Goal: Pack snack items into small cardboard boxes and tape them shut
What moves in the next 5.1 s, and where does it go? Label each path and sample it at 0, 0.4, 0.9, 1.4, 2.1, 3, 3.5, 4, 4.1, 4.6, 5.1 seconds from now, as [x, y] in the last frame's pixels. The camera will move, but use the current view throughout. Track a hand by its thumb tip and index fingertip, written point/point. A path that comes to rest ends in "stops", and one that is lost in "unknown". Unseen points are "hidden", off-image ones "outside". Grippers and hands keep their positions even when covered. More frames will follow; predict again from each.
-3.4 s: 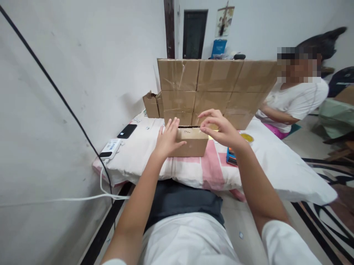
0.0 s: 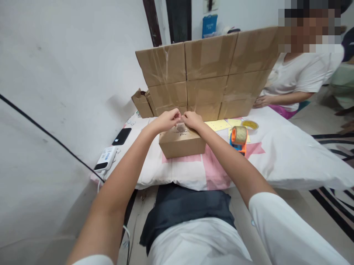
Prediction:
strip of clear tape: [180, 126] [177, 116] [179, 114] [180, 114] [181, 119] [180, 122] [176, 123] [171, 125] [177, 126] [177, 120] [176, 124]
left hand: [179, 119]/[179, 120] [175, 112]/[173, 112] [174, 115]/[175, 111] [174, 113]/[174, 111] [176, 114]/[175, 114] [176, 116]/[170, 115] [176, 123]/[175, 120] [174, 111]/[185, 123] [178, 115]/[182, 128] [176, 114]/[177, 118] [176, 121]/[177, 123]

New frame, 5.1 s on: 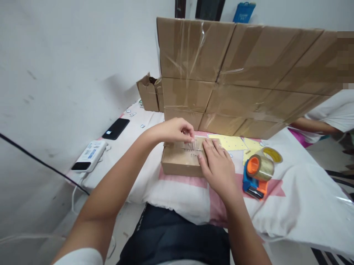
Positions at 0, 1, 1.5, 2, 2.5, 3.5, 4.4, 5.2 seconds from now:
strip of clear tape: [190, 144] [191, 152] [194, 144] [191, 147] [193, 152] [194, 148] stops
right hand: [201, 154]/[203, 141] [201, 155]/[204, 139] [200, 161]/[204, 141] [202, 159]/[212, 137] [206, 163]/[193, 159] [205, 162]/[194, 160] [203, 164]/[195, 161] [182, 175]/[188, 156]

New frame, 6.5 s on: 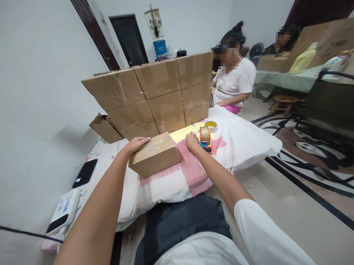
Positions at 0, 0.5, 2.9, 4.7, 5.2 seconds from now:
small cardboard box: [155, 155] [154, 155] [147, 156] [152, 163] [162, 141]
strip of clear tape: [152, 144] [152, 144] [152, 144] [152, 144] [163, 131]
small metal blade: hidden [181, 139] [176, 149] hidden hidden
right hand: [190, 141]/[187, 139] [184, 141]/[180, 141] [179, 148]/[177, 153] [171, 165]/[169, 151] [187, 162]/[187, 141]

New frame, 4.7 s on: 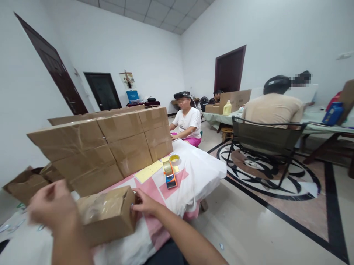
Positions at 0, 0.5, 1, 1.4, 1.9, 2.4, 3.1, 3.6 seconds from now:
small cardboard box: [107, 216] [118, 185] [199, 154] [187, 149] [183, 145] [183, 145] [183, 145] hidden
strip of clear tape: [95, 208] [119, 174] hidden hidden hidden hidden hidden hidden
small metal blade: hidden hidden hidden hidden hidden [190, 152] [176, 153] hidden
right hand: [129, 212]/[130, 194] [142, 203]/[144, 179] [207, 164]/[210, 156] [194, 154]/[196, 149] [197, 150]/[197, 153] [189, 151]/[190, 153] [176, 152]/[178, 156] [172, 151]/[173, 153]

